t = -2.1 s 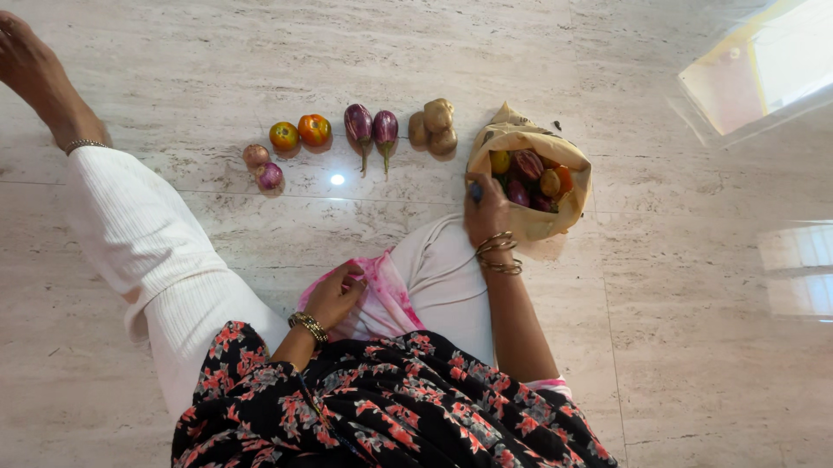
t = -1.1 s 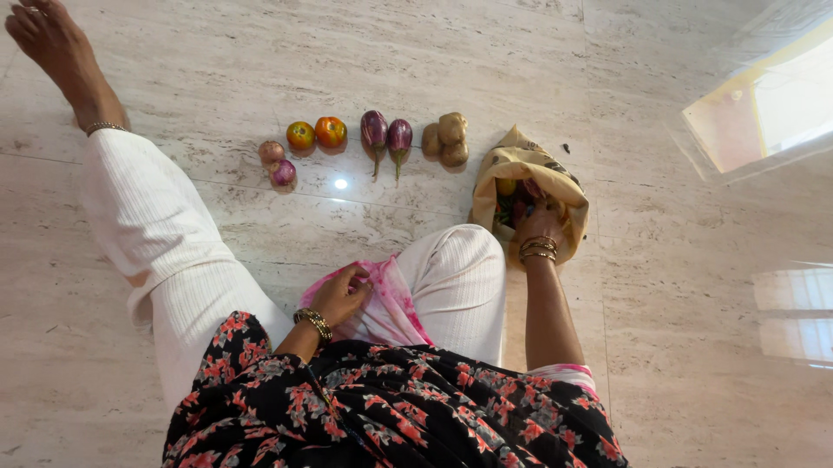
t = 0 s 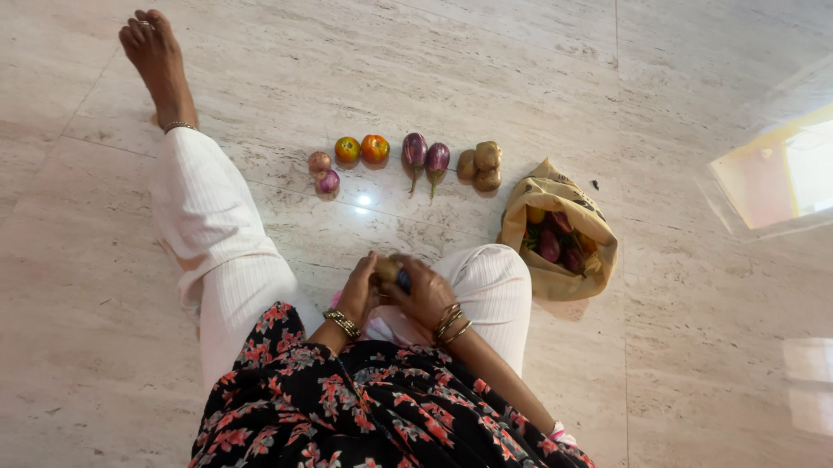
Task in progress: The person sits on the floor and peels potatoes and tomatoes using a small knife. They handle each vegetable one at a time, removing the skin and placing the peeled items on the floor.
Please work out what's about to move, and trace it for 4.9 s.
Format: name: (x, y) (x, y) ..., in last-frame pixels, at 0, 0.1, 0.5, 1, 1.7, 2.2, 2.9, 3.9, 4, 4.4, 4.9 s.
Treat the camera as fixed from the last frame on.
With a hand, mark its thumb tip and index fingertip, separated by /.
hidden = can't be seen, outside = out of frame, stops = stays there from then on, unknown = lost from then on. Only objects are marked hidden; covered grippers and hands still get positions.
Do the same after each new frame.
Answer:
small blue hand tool: (402, 279) (393, 291) (404, 266) (390, 267) (386, 272) (394, 264) stops
brown potato: (387, 270) (381, 286) (402, 299) (386, 292) (382, 286) (378, 279) (378, 280) (378, 288) (376, 284) (374, 279) (371, 274)
left hand: (371, 255)/(389, 264) (381, 261)/(382, 260) (414, 296)/(416, 290) (385, 270)/(386, 258) (393, 275)/(393, 274) (387, 266)/(391, 263) (386, 269)/(391, 271) (387, 271)/(390, 273) (387, 271)/(390, 272) (379, 264)/(372, 256) (365, 255)/(365, 256)
right hand: (387, 282)/(396, 255) (379, 292)/(381, 266) (415, 253)/(402, 249) (397, 274)/(381, 257) (399, 290)/(380, 257) (389, 281)/(389, 257) (391, 280)/(390, 262) stops

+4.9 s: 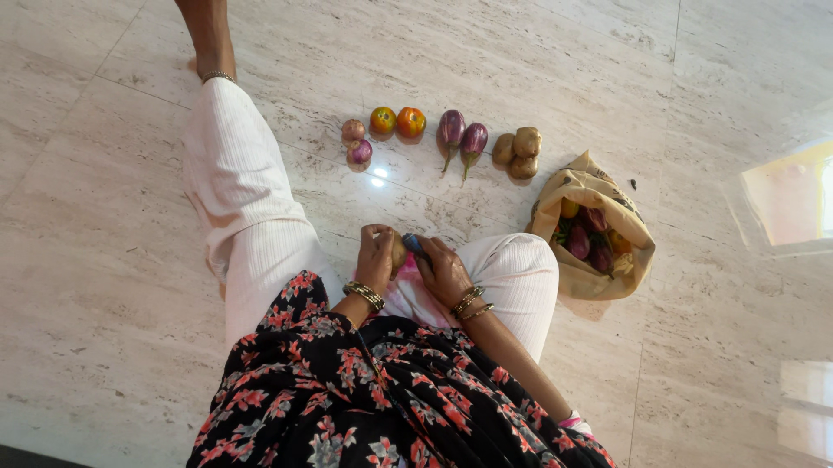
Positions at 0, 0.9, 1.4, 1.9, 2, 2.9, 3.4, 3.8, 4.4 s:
small blue hand tool: (413, 243) (408, 246) (423, 251) (561, 156) (566, 149) (562, 141) (557, 144) (555, 152) (635, 208)
brown potato: (394, 250) (389, 247) (409, 249) (546, 157) (557, 150) (551, 148) (551, 151) (547, 154) (539, 149)
left hand: (389, 229)/(387, 231) (395, 237)/(390, 224) (394, 241)/(410, 234) (414, 252)/(427, 256) (419, 258)/(428, 262) (434, 260)/(435, 257) (435, 261)/(435, 258) (435, 264)/(436, 260) (429, 260)/(429, 256)
right hand: (420, 257)/(413, 237) (417, 260)/(409, 238) (409, 261)/(417, 247) (544, 166)/(561, 150) (552, 160)/(568, 141) (555, 156)/(553, 132) (545, 159)/(553, 135) (546, 171)/(548, 132) (611, 207)/(626, 192)

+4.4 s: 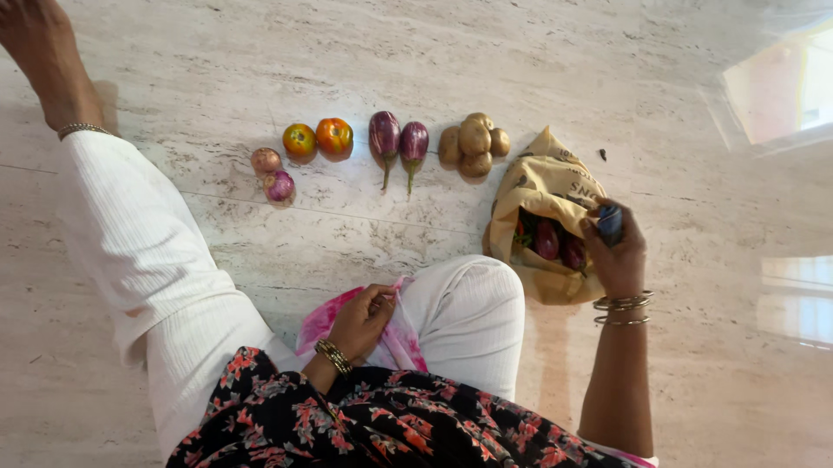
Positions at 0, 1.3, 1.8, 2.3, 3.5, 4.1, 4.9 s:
small blue hand tool: (609, 222) hidden hidden (448, 264) (372, 294) (380, 297) (378, 298)
yellow-green tomato: hidden hidden hidden (431, 298) (355, 306) (351, 304) (353, 298)
left hand: (393, 302)/(394, 294) (386, 309)/(382, 298) (387, 322)/(380, 299) (382, 284)/(393, 283) (373, 289)/(373, 286) (357, 277)/(364, 279) (359, 276)/(359, 275)
right hand: (584, 224)/(598, 203) (517, 224)/(537, 201) (509, 224)/(534, 199) (427, 278)/(432, 255) (379, 298)/(364, 275) (371, 299)/(370, 288) (371, 302)/(369, 288)

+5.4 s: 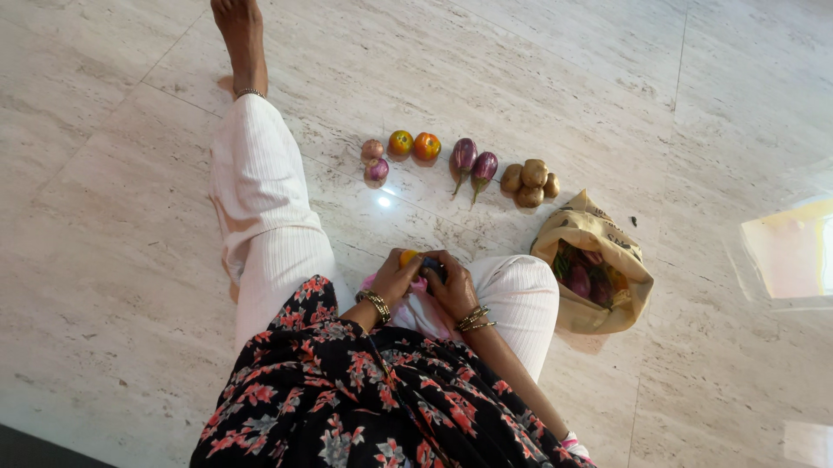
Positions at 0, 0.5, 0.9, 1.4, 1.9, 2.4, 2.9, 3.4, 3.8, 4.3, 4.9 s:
yellow-green tomato: (410, 261) (409, 261) (419, 264) (419, 264) (424, 272) (423, 273) (428, 269) (427, 267) (421, 272) stops
left hand: (419, 255)/(413, 259) (415, 246)/(412, 254) (418, 246)/(423, 261) (422, 250)/(425, 259) (433, 258)/(429, 267) (421, 249)/(424, 263) (419, 256)/(419, 256) (427, 262)/(423, 257) (424, 267)/(423, 262) (426, 273)/(420, 264) (427, 271)/(416, 255)
right hand: (426, 269)/(426, 255) (428, 269)/(427, 252) (433, 264)/(438, 256) (435, 262)/(436, 256) (440, 259)/(435, 255) (436, 262)/(432, 254) (420, 273)/(429, 250) (429, 269)/(431, 249) (420, 278)/(423, 256) stops

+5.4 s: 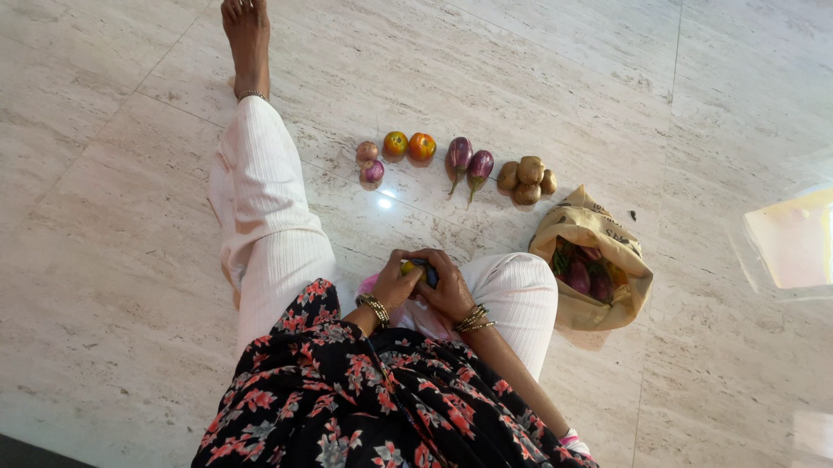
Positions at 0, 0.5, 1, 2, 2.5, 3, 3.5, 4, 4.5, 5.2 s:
left hand: (420, 269)/(412, 257) (426, 268)/(422, 257) (433, 272)/(424, 253) (422, 274)/(418, 254) (434, 288)/(427, 258) (428, 287)/(421, 260) (423, 279)/(420, 261) stops
right hand: (415, 279)/(413, 253) (417, 278)/(420, 247) (432, 259)/(425, 244) (423, 263)/(421, 250) (429, 260)/(422, 251) (425, 263)/(421, 253) (426, 262)/(420, 255) (421, 265)/(418, 254) stops

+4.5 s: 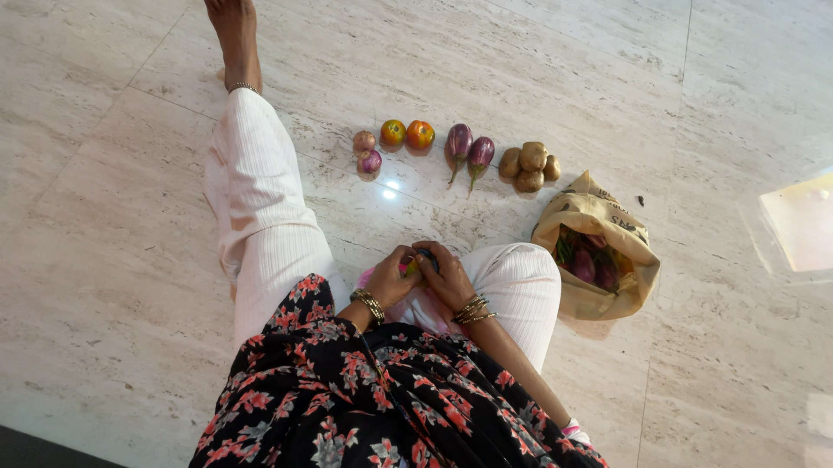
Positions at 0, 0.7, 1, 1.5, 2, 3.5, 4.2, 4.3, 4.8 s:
small blue hand tool: (427, 256) (426, 257) (426, 257) (425, 258) hidden hidden (426, 222) stops
yellow-green tomato: (413, 265) (411, 266) (411, 266) (411, 268) (414, 271) (410, 235) (397, 121) (397, 121) (398, 132)
left hand: (424, 272)/(415, 255) (422, 273)/(414, 255) (421, 274)/(414, 256) (420, 273)/(414, 257) (427, 284)/(413, 255) (417, 225)/(407, 229) (409, 125)/(394, 104) (407, 128)/(395, 108) (423, 144)/(395, 122)
right hand: (420, 258)/(417, 246) (419, 261)/(416, 247) (419, 262)/(416, 247) (419, 262)/(415, 248) (425, 258)/(418, 247) (428, 221)/(414, 216) (430, 224)/(421, 214) (430, 220)/(421, 210) (425, 216)/(416, 208)

